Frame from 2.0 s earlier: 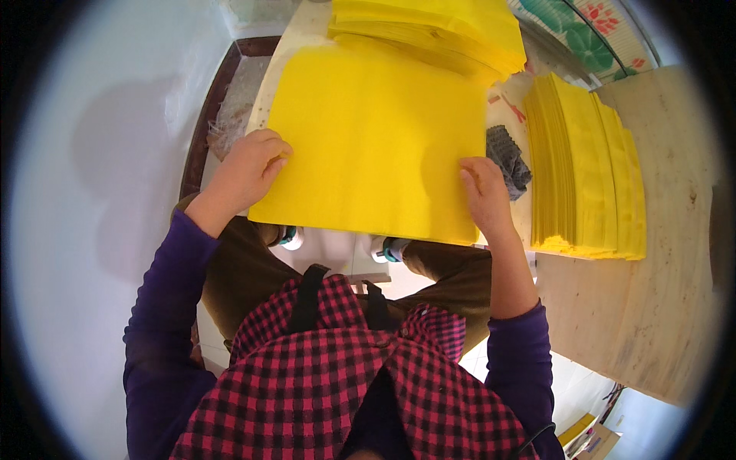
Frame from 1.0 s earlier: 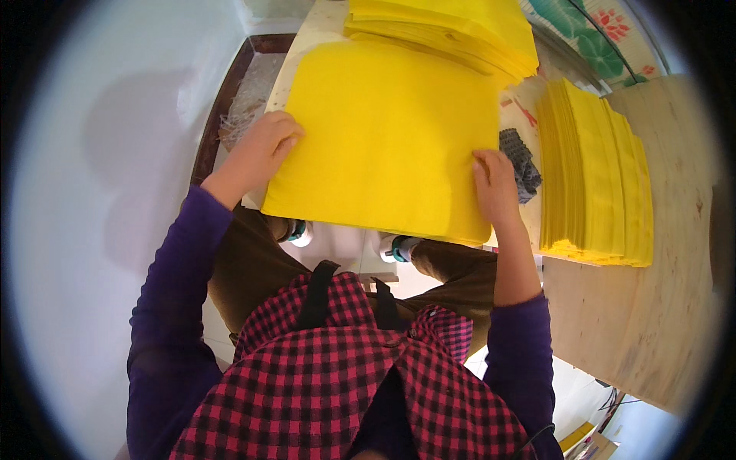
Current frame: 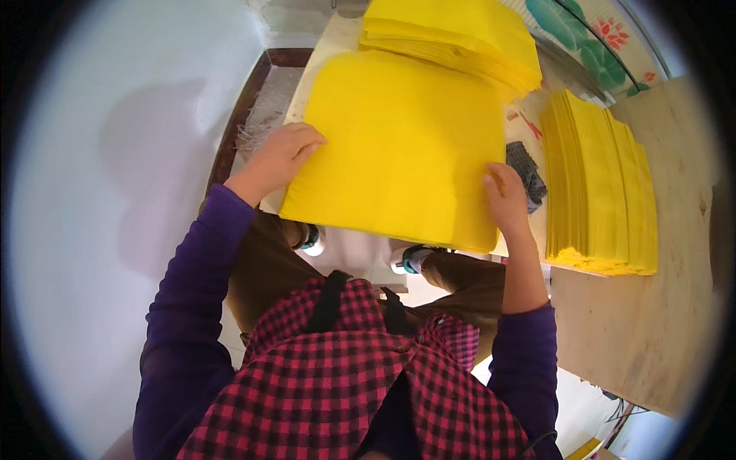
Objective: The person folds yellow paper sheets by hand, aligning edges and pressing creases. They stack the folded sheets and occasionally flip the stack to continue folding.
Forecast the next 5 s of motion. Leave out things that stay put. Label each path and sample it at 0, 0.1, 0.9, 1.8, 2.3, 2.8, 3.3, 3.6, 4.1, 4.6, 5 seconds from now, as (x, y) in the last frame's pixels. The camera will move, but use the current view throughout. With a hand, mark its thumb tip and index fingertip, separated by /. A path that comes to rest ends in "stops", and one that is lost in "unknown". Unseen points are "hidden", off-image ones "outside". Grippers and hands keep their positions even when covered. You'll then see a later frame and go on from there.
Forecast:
left hand: (312, 149)/(317, 143) (309, 152)/(315, 144) (296, 165)/(299, 157) (296, 168)/(299, 161) (292, 179)/(295, 171) (290, 178)/(295, 171) (282, 159)/(293, 143) (289, 162)/(297, 143) (293, 162)/(298, 142) (278, 129)/(290, 116) (296, 96)/(315, 97)
right hand: (489, 179)/(491, 167) (489, 182)/(493, 168) (493, 211)/(498, 196) (490, 199)/(491, 194) (507, 208)/(509, 201) (505, 206)/(505, 202) (500, 201)/(500, 205) (501, 202)/(502, 203) (499, 213)/(502, 197) (511, 200)/(509, 185) (520, 160)/(516, 155)

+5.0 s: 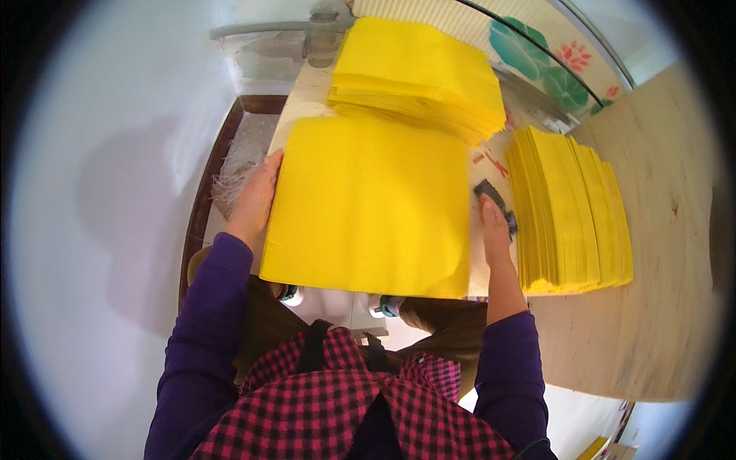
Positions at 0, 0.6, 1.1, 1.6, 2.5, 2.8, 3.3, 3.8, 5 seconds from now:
stack of flat yellow paper sheets: (373, 204) (371, 202) (373, 212) (371, 215) (381, 214) (381, 211) (389, 214) (399, 215) (402, 218)
left hand: (269, 155)/(288, 153) (293, 145)/(299, 137) (298, 152)/(295, 139) (289, 150)/(293, 139) (296, 241)/(305, 214) (295, 243)/(306, 216) (293, 244)/(304, 217) (333, 251)/(353, 223) (423, 276)/(439, 256)
right hand: (487, 201)/(483, 195) (469, 208)/(474, 194) (470, 219)/(475, 203) (475, 214)/(477, 203) (471, 280)/(478, 260) (468, 285)/(476, 265) (451, 286)/(465, 265) (442, 291)/(467, 266) (450, 294)/(468, 272)

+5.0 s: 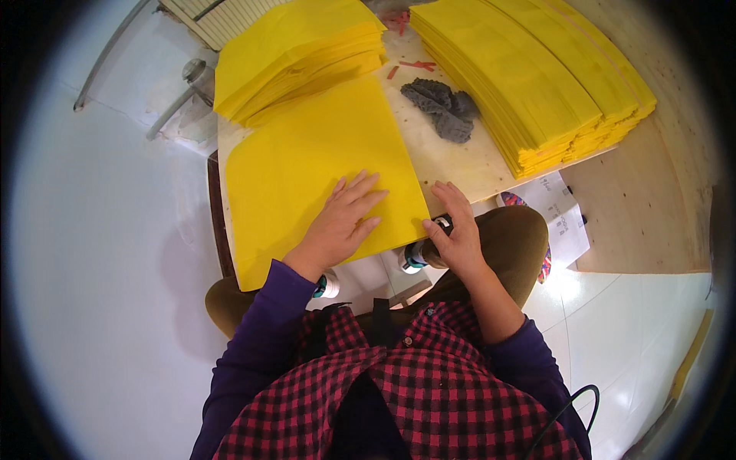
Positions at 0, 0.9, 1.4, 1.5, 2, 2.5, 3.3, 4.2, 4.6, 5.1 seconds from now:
left hand: (376, 220)/(384, 191) (397, 234)/(396, 191) unknown
right hand: (426, 223)/(434, 189) (428, 230)/(437, 189) (429, 226)/(439, 186) (429, 225)/(439, 185) (430, 225)/(439, 187) (428, 225)/(437, 188) (427, 219)/(438, 185) (414, 196)/(408, 185) (452, 131)/(452, 120) (451, 117)/(458, 118)

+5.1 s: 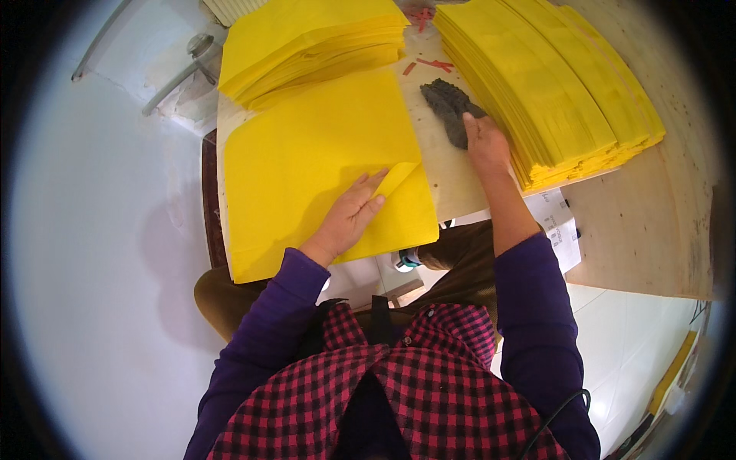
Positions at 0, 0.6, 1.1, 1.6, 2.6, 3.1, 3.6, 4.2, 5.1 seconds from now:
right hand: (464, 121)/(470, 122) (431, 217)/(431, 207) (427, 203)/(430, 200) (425, 196)/(429, 195) (420, 192)/(419, 192) (419, 192)/(418, 192) (417, 191)/(416, 192) (421, 192)/(417, 190) (422, 176)/(412, 174)

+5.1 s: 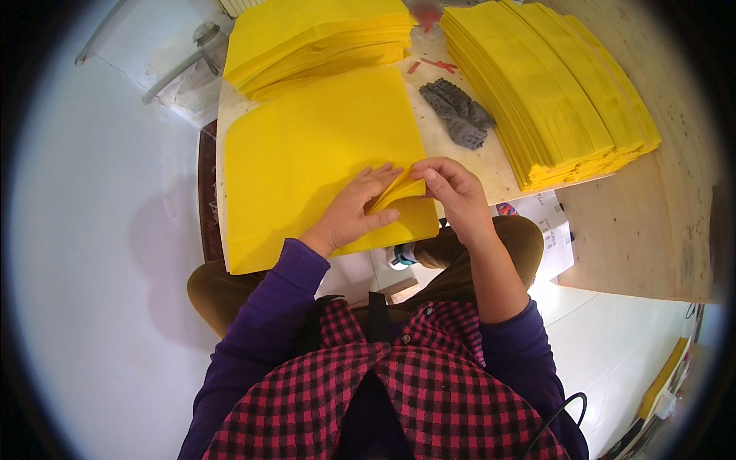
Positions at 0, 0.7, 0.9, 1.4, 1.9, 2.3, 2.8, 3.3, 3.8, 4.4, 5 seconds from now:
left hand: (397, 211)/(400, 176) (389, 195)/(380, 168) (389, 195)/(380, 168) (389, 195)/(379, 168) (389, 195)/(378, 169) (389, 196)/(380, 169) (387, 196)/(389, 169) (395, 220)/(404, 176) (383, 212)/(401, 177) (394, 217)/(401, 177) (395, 218)/(402, 177)
right hand: (425, 171)/(414, 169) (459, 184)/(454, 191) (448, 197)/(447, 201) (427, 220)/(429, 207) (465, 133)/(472, 129) (466, 145)/(467, 142) (430, 213)/(433, 207) (422, 189)/(425, 185) (432, 223)/(432, 212) (424, 200)/(429, 197) (420, 197)/(425, 196)

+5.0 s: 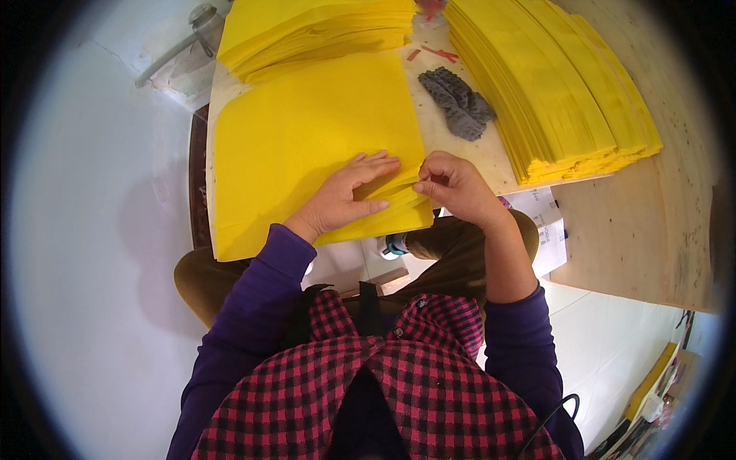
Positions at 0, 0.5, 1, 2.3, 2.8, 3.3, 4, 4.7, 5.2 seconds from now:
right hand: (415, 186)/(420, 185) (416, 187)/(420, 186) (416, 188)/(418, 186) (418, 159)/(407, 160) (424, 216)/(424, 205) (414, 189)/(421, 184) (425, 213)/(422, 202) (422, 207)/(423, 201) (416, 190)/(418, 186)

